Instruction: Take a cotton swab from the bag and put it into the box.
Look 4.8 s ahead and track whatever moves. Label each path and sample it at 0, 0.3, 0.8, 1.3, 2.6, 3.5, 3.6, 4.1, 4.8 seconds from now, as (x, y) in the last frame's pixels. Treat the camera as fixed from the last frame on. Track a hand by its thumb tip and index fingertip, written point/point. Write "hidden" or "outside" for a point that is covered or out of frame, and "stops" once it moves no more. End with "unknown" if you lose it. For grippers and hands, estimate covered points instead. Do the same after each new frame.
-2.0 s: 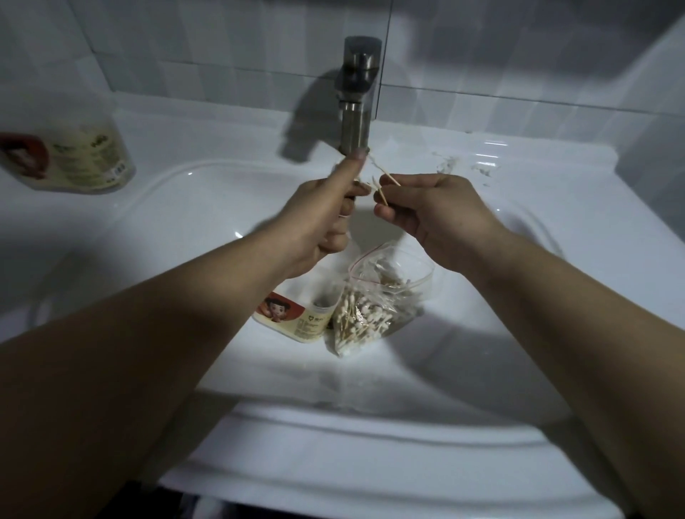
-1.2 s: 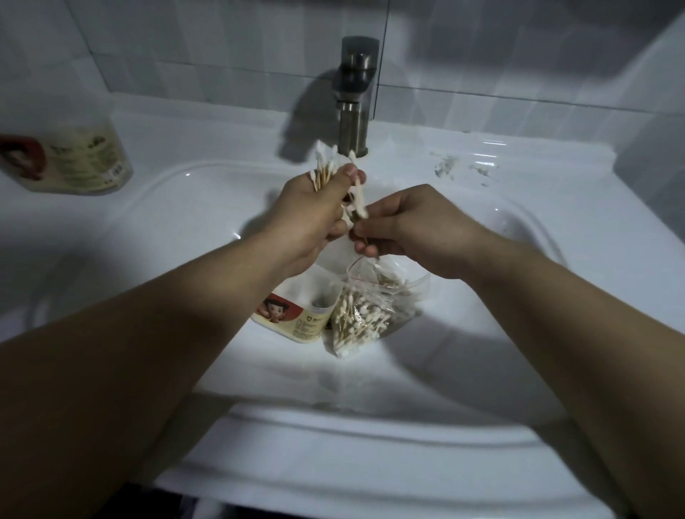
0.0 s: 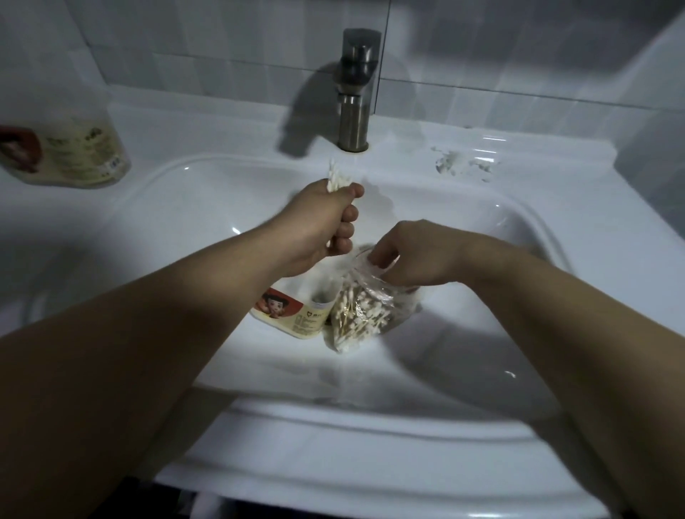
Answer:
bundle of cotton swabs: (338, 190) (335, 200) (340, 205) (353, 208) (349, 231) (349, 236) (350, 236) (332, 214) (343, 216)
left hand: (351, 189)/(360, 192) (347, 176)/(358, 186) (357, 184)/(366, 191) (367, 199)/(381, 211) (365, 218)/(380, 223) (361, 224)/(380, 220) (358, 225)/(380, 223) (347, 190)/(354, 195) (365, 196)/(373, 201)
right hand: (390, 276)/(387, 288) (382, 293)/(378, 300) (377, 278)/(371, 281) (406, 229)/(389, 227) (339, 274)/(337, 180) (336, 281)/(331, 176) (332, 275)/(331, 181) (386, 236)/(383, 247) (396, 284)/(396, 295)

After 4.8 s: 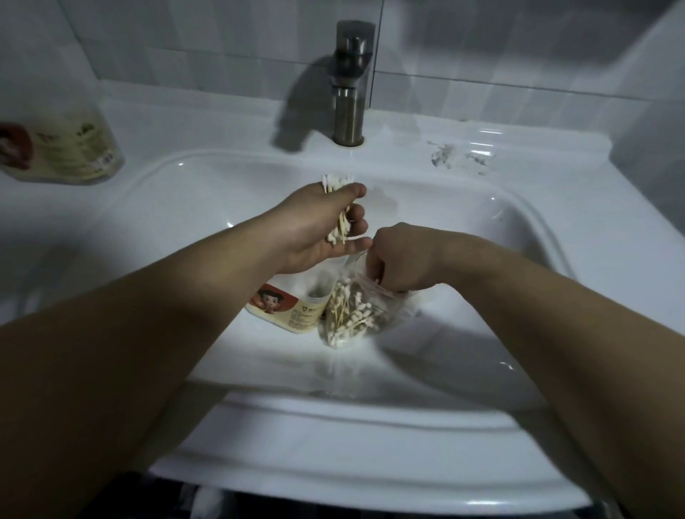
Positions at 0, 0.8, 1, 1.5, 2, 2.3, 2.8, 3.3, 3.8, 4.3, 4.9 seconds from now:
bundle of cotton swabs: (338, 210) (346, 211) (346, 217) (350, 218) (343, 213) (344, 210) (340, 207) (346, 205) (337, 217) (324, 208) (336, 214)
clear plastic bag of cotton swabs: (363, 300) (369, 285) (370, 289) (371, 289) (370, 293) (370, 293) (370, 293) (370, 293) (370, 293) (370, 293) (357, 301)
left hand: (360, 190)/(368, 195) (364, 202)/(376, 213) (366, 203)/(382, 217) (359, 235)/(375, 230) (374, 204)/(379, 220) (374, 222)/(381, 220) (359, 199)/(369, 212) (364, 200)/(371, 210) (354, 207)/(366, 209) (352, 192)/(354, 198) (362, 201)/(366, 209)
right hand: (393, 277)/(393, 289) (403, 210)/(386, 208) (394, 203)/(381, 198) (379, 220)/(375, 211) (374, 194)/(375, 177) (373, 195)/(367, 186) (392, 180)/(383, 176) (370, 185)/(364, 178) (333, 274)/(333, 196) (357, 220)/(351, 206) (370, 287)/(366, 283)

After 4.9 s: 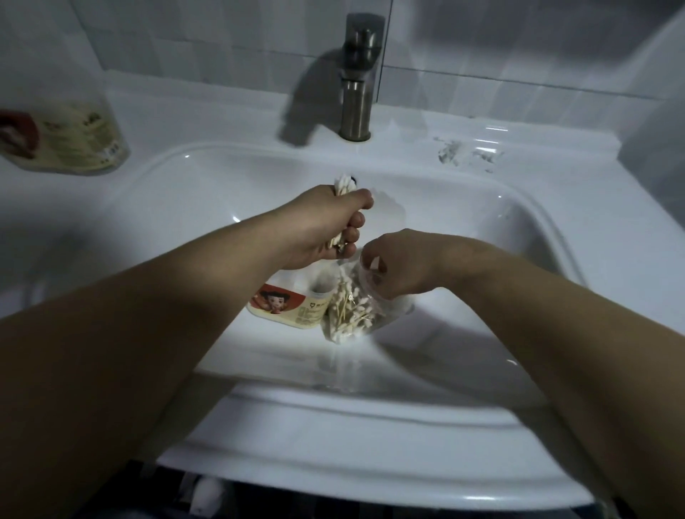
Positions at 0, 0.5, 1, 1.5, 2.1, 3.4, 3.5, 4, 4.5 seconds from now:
bundle of cotton swabs: (342, 209) (350, 218) (347, 220) (351, 216) (351, 203) (356, 217) (356, 217) (351, 219) (344, 200)
left hand: (369, 196)/(373, 204) (378, 207)/(381, 217) (367, 212)/(368, 235) (379, 204)/(385, 216) (369, 198)/(382, 213) (373, 213)/(386, 222) (372, 214)/(388, 221) (378, 207)/(381, 221) (360, 174)/(370, 187)
right hand: (375, 283)/(370, 278) (386, 268)/(390, 274) (398, 233)/(394, 240) (387, 211)/(381, 211) (386, 217)/(380, 217) (387, 191)/(385, 177) (381, 192)/(381, 179) (379, 197)/(356, 189) (384, 272)/(368, 278)

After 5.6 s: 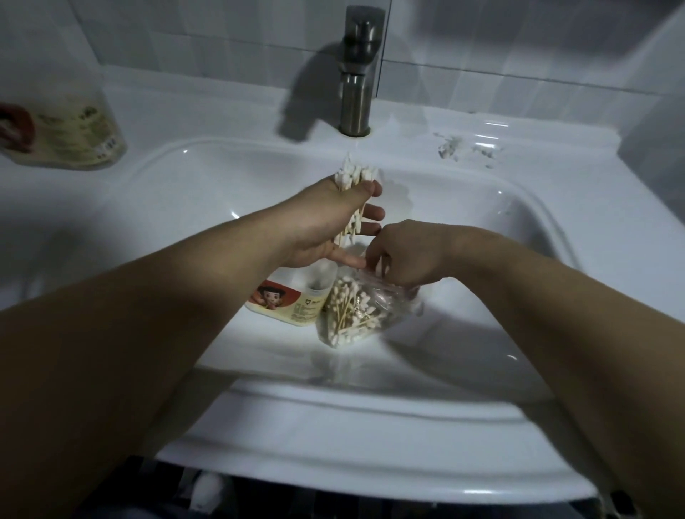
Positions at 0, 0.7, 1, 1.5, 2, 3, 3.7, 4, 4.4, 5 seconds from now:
bundle of cotton swabs: (353, 200) (355, 194) (356, 195) (358, 195) (357, 196) (347, 204) (340, 208) (330, 191) (334, 193) (318, 182)
clear plastic bag of cotton swabs: (366, 300) (365, 289) (366, 292) (365, 292) (369, 281) stops
small bunch of cotton swabs: hidden hidden hidden hidden (388, 230) (394, 174) (398, 165) (387, 168) (394, 163) (376, 174)
left hand: (372, 182)/(380, 194) (372, 182)/(380, 196) (373, 185)/(381, 198) (374, 187)/(382, 199) (373, 193)/(380, 203) (368, 187)/(381, 200) (370, 196)/(371, 211) (367, 171)/(362, 186) (371, 168)/(362, 191) (348, 158)/(354, 165)
right hand: (388, 273)/(374, 280) (391, 256)/(374, 261) (392, 276)/(357, 266) (377, 256)/(394, 277) (394, 228)/(400, 245) (396, 171)/(393, 182) (401, 166)/(400, 177) (385, 177)/(394, 186) (390, 169)/(396, 184) (378, 183)/(380, 201)

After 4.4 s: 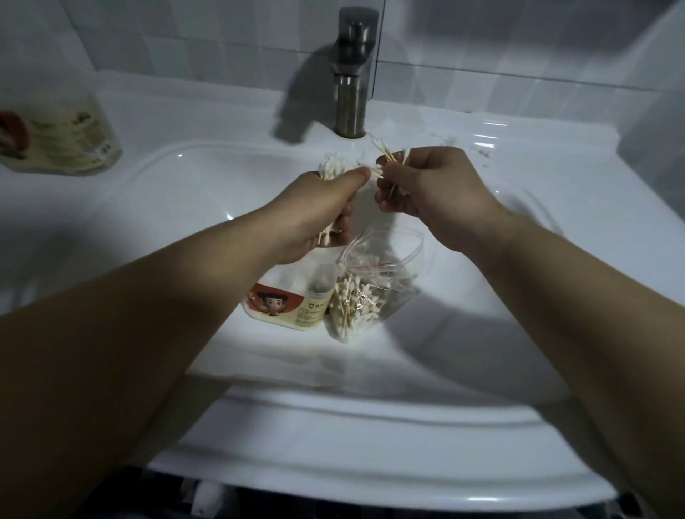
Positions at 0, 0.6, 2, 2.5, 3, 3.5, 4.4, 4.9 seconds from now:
bundle of cotton swabs: (330, 195) (313, 184) (320, 182) (320, 184) (308, 172) (339, 185) (350, 203) (342, 208)
small bunch of cotton swabs: (390, 164) (372, 175) (373, 178) (370, 190) (374, 195) (384, 185) (387, 182) hidden
left hand: (366, 169)/(357, 193) (343, 159)/(349, 167) (359, 158)/(348, 176) (362, 166)/(355, 173) (325, 147)/(333, 159) (362, 177)/(365, 189) (374, 198)/(384, 208) (366, 203)/(375, 207)
right hand: (386, 170)/(392, 185) (374, 184)/(376, 202) (375, 187)/(375, 201) (366, 195)/(369, 212) (367, 196)/(371, 209) (373, 188)/(372, 187) (379, 168)/(376, 166) (355, 182)/(341, 190)

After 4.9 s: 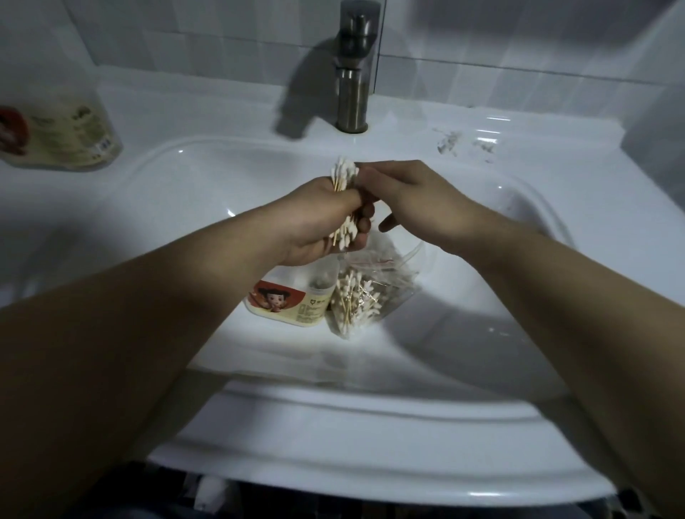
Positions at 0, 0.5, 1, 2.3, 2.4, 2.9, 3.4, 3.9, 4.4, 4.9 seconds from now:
bundle of cotton swabs: (344, 203) (344, 197) (351, 203) (341, 200) (342, 200) (347, 204) (350, 209) (350, 206) (354, 210) (358, 201)
clear plastic bag of cotton swabs: (370, 284) (370, 284) (370, 284) (358, 292) (356, 294) (355, 289) (357, 285) (359, 283) (361, 287) (365, 282)
small bunch of cotton swabs: hidden hidden hidden hidden hidden hidden (387, 235) (388, 223) (389, 226) (393, 209)
left hand: (368, 198)/(377, 202) (369, 196)/(376, 198) (375, 210)/(386, 212) (369, 184)/(369, 196) (370, 185)/(370, 197) (373, 192)/(374, 205) (371, 206)/(373, 222) (371, 196)/(374, 213) (369, 212)/(366, 228) (381, 197)/(371, 204)
right hand: (356, 178)/(343, 185) (332, 249)/(341, 150) (331, 247)/(334, 159) (385, 286)/(384, 284) (379, 289)/(382, 285) (378, 261)/(391, 273) (378, 235)/(375, 252) (373, 230)/(365, 238) (390, 226)/(387, 237) (395, 204)/(388, 213)

